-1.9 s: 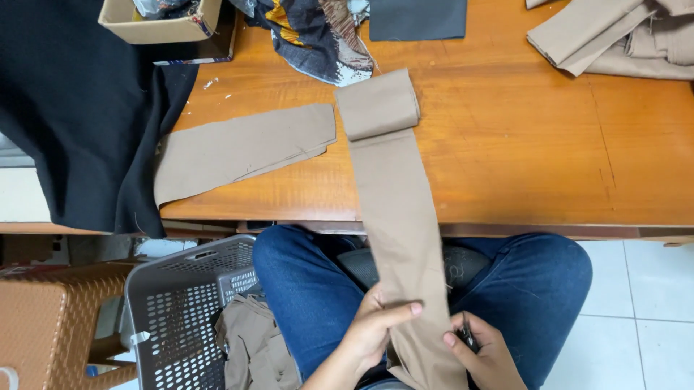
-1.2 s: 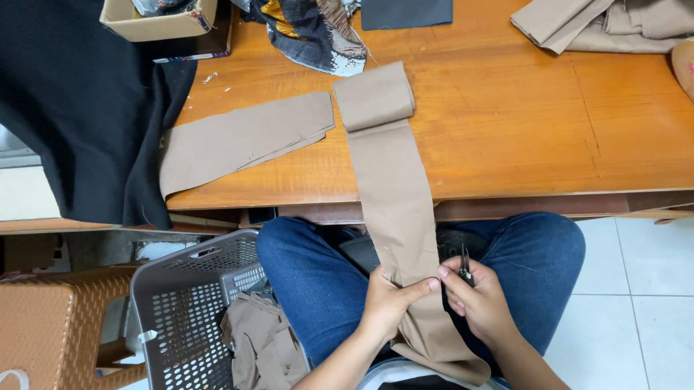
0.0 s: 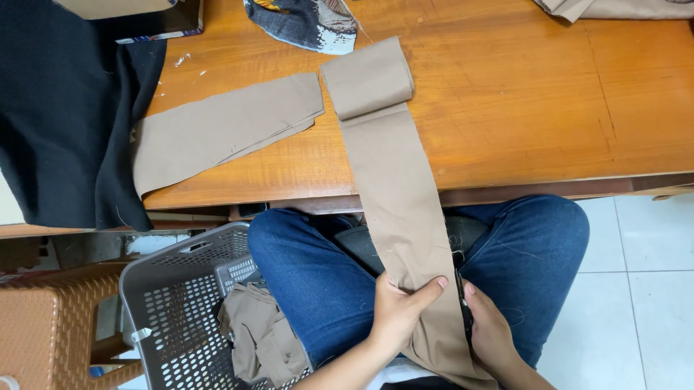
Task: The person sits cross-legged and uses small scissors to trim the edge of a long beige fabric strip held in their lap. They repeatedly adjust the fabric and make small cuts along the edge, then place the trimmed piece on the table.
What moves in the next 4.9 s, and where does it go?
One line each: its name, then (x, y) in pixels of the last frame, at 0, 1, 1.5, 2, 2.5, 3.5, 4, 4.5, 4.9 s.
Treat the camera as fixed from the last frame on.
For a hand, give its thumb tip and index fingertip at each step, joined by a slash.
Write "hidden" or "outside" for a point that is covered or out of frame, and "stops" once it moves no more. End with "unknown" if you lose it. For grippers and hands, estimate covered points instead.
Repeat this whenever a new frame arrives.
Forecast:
small black scissors: (464, 297) (455, 288) (456, 287) (455, 281) stops
right hand: (471, 284)/(447, 275) (462, 275)/(441, 294) (460, 273)/(438, 286) (459, 268)/(437, 282) (460, 267)/(432, 284) (461, 272)/(439, 293) (461, 268)/(433, 288) (461, 269)/(427, 286) (459, 268)/(433, 284)

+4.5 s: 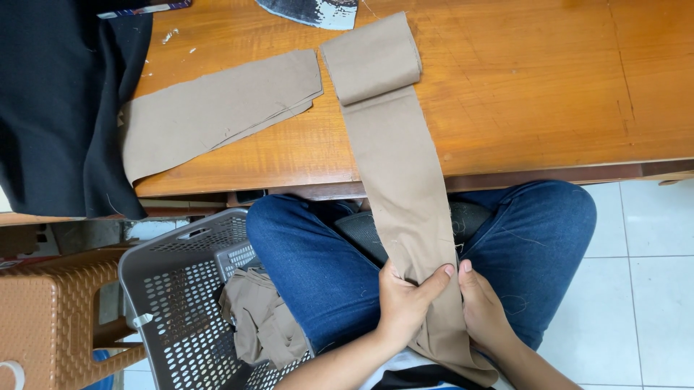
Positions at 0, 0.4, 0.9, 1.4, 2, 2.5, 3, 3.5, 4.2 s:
right hand: (466, 259)/(429, 276) (464, 258)/(436, 274) (465, 257)/(433, 277) (465, 257)/(431, 270) (465, 254)/(436, 266) (464, 254)/(431, 264) (464, 254)/(430, 264) (463, 252)/(431, 265) (463, 252)/(428, 257)

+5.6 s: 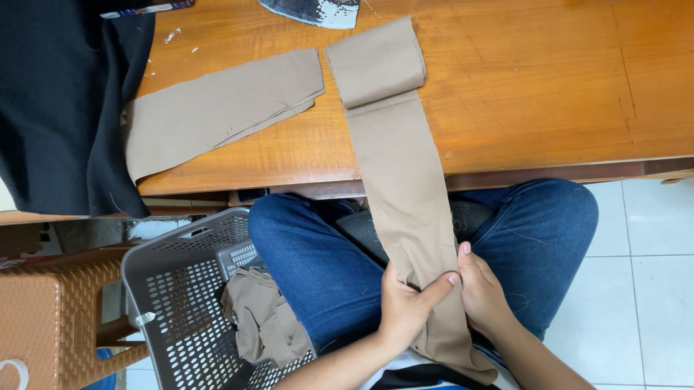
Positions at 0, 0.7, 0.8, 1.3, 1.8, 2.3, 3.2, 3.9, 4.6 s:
right hand: (465, 241)/(427, 248) (465, 241)/(429, 248) (466, 243)/(438, 252) (467, 234)/(433, 242) (465, 235)/(432, 242) (464, 233)/(428, 237) (462, 231)/(425, 233) (465, 224)/(436, 231) (462, 225)/(435, 230)

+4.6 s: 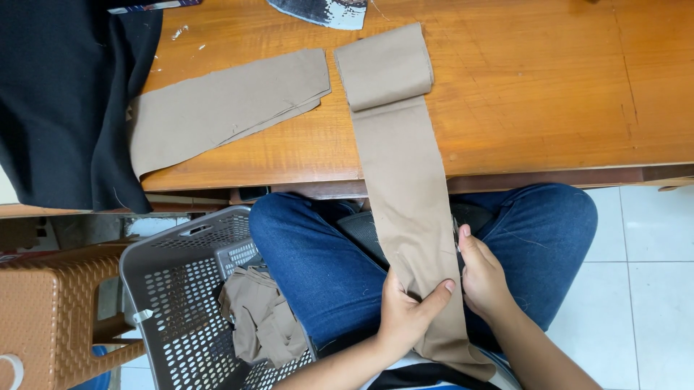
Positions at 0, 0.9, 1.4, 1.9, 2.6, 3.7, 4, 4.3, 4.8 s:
long beige fabric strip with rolled end: (409, 196) (409, 196) (408, 197) (408, 197) (408, 196) (399, 195) (401, 196) (398, 207) (400, 226)
small black scissors: (459, 245) (457, 244) (456, 243) (453, 238) (453, 238) (455, 264) (463, 247) (460, 242) (470, 255)
left hand: (449, 283)/(427, 253) (451, 284)/(429, 253) (451, 284)/(430, 251) (442, 279)/(429, 254) (441, 277)/(431, 254) (425, 232)/(425, 209) (423, 237)/(419, 214) (416, 242)/(419, 227) (429, 272)/(427, 244)
right hand: (465, 226)/(437, 231) (464, 225)/(438, 236) (463, 226)/(426, 236) (460, 225)/(421, 226) (459, 223)/(423, 224) (429, 270)/(438, 275) (447, 250)/(438, 250) (442, 244)/(438, 250) (445, 254)/(439, 258)

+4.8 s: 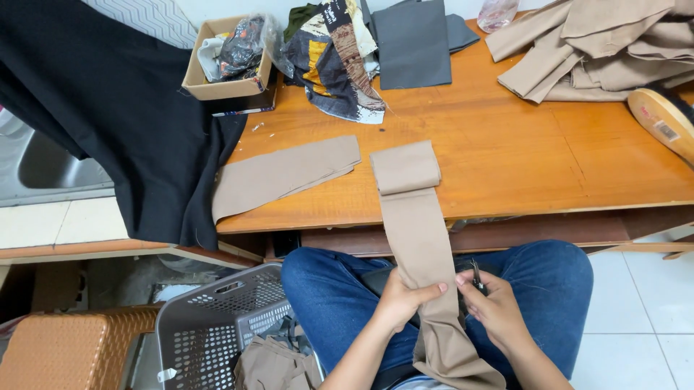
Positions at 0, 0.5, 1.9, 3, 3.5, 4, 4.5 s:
small black scissors: (478, 280) (555, 255) (465, 311) stops
left hand: (446, 285)/(442, 267) (442, 287)/(436, 266) (454, 279)/(451, 280) stops
right hand: (458, 280)/(454, 284) (535, 242)/(529, 244) (469, 291)/(457, 318) stops

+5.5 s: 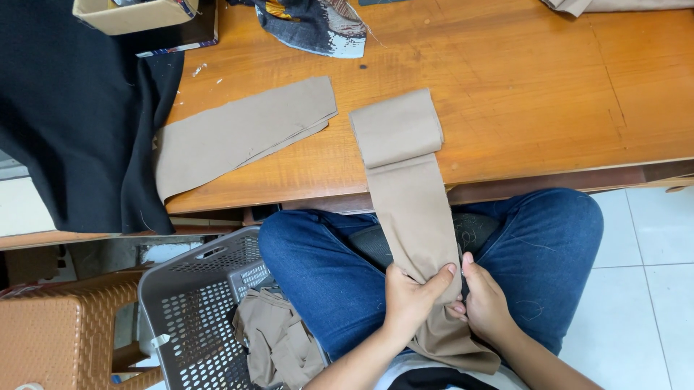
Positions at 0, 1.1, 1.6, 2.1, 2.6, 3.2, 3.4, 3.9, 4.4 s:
right hand: (466, 253)/(456, 294) (465, 252)/(456, 297) (466, 253)/(456, 295) (466, 253)/(453, 293) (464, 252)/(453, 294) (466, 249)/(458, 292) (467, 245)/(447, 263) (466, 242)/(434, 253) (465, 242)/(428, 247)

